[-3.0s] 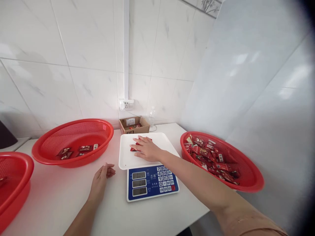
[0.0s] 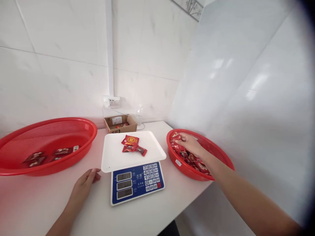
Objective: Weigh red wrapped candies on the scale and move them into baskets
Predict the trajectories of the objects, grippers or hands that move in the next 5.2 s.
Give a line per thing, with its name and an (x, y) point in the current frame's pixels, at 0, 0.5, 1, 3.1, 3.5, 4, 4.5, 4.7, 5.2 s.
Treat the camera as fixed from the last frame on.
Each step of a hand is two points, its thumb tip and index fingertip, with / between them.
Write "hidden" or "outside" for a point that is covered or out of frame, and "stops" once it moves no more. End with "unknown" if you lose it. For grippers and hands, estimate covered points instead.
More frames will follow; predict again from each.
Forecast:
red candy packet: (176, 138) (144, 143) hidden (146, 144) stops
small red candy with white print: hidden hidden hidden hidden hidden (203, 156) (190, 140) (160, 139) (167, 142)
right hand: (174, 140)/(174, 139) (142, 145)/(140, 137) (137, 152)/(133, 144) unknown

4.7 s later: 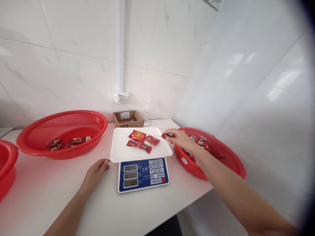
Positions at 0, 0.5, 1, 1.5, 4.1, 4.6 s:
small red candy with white print: (168, 136) (175, 138) (211, 161) hidden hidden hidden
right hand: (166, 138)/(163, 135) (170, 138)/(168, 133) (206, 159)/(205, 153) (202, 151)/(203, 143) (193, 149)/(194, 146) (202, 143)/(205, 145)

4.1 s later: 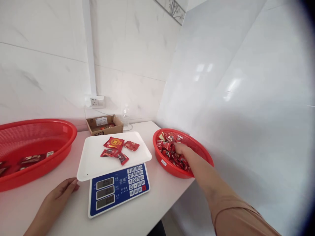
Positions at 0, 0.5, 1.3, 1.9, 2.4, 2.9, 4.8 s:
small shiny red wrapped candy: hidden (179, 146) (127, 151) stops
right hand: (172, 149)/(172, 146) (178, 142)/(181, 144) (130, 149)/(127, 141) (155, 175)/(156, 167) (154, 176)/(154, 171) (157, 178)/(155, 173) (192, 158)/(191, 159)

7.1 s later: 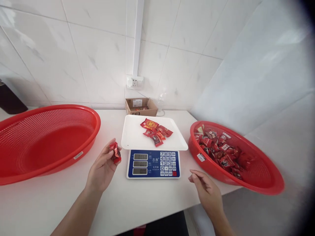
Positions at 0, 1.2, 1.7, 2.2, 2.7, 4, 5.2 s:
large red packet with gold emblem: (150, 125) (150, 125) (150, 125) (150, 125) hidden (142, 141) (72, 155)
small dark red wrapped candy: (116, 153) (151, 195) (245, 157) hidden hidden hidden hidden
small red and black wrapped candy: (157, 140) (157, 140) (157, 140) (157, 140) (157, 140) (157, 140) (164, 133)
small red wrapped candy: (149, 134) (149, 134) (149, 134) (149, 134) hidden (146, 143) hidden
left hand: (114, 151)/(114, 140) (153, 203)/(152, 185) (123, 165)/(123, 156) (103, 152)/(96, 139) (164, 129)/(159, 120) (151, 137)/(148, 134) (180, 138)/(168, 124)
right hand: (195, 175)/(192, 171) (154, 203)/(149, 188) (237, 157)/(237, 149) (188, 171)/(184, 164) (188, 171)/(185, 164) (189, 172)/(184, 166) (188, 173)/(184, 167)

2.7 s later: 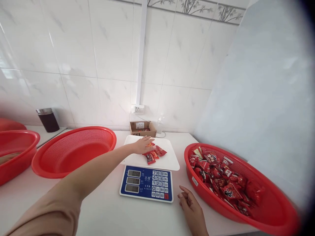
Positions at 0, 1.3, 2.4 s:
large red packet with gold emblem: hidden (138, 158) (82, 162)
small red and black wrapped candy: (150, 158) (150, 158) (157, 152)
left hand: (155, 148)/(154, 140) (145, 155)/(144, 152) (170, 157)/(162, 144)

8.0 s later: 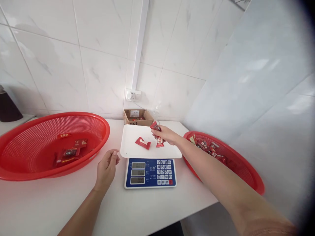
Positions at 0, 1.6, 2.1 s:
narrow red and black wrapped candy: (156, 127) (153, 138) (153, 138)
handful of red and white candies: (159, 138) (198, 144) (226, 159)
right hand: (150, 130)/(152, 131) (191, 142)/(187, 139) (224, 163)/(227, 157)

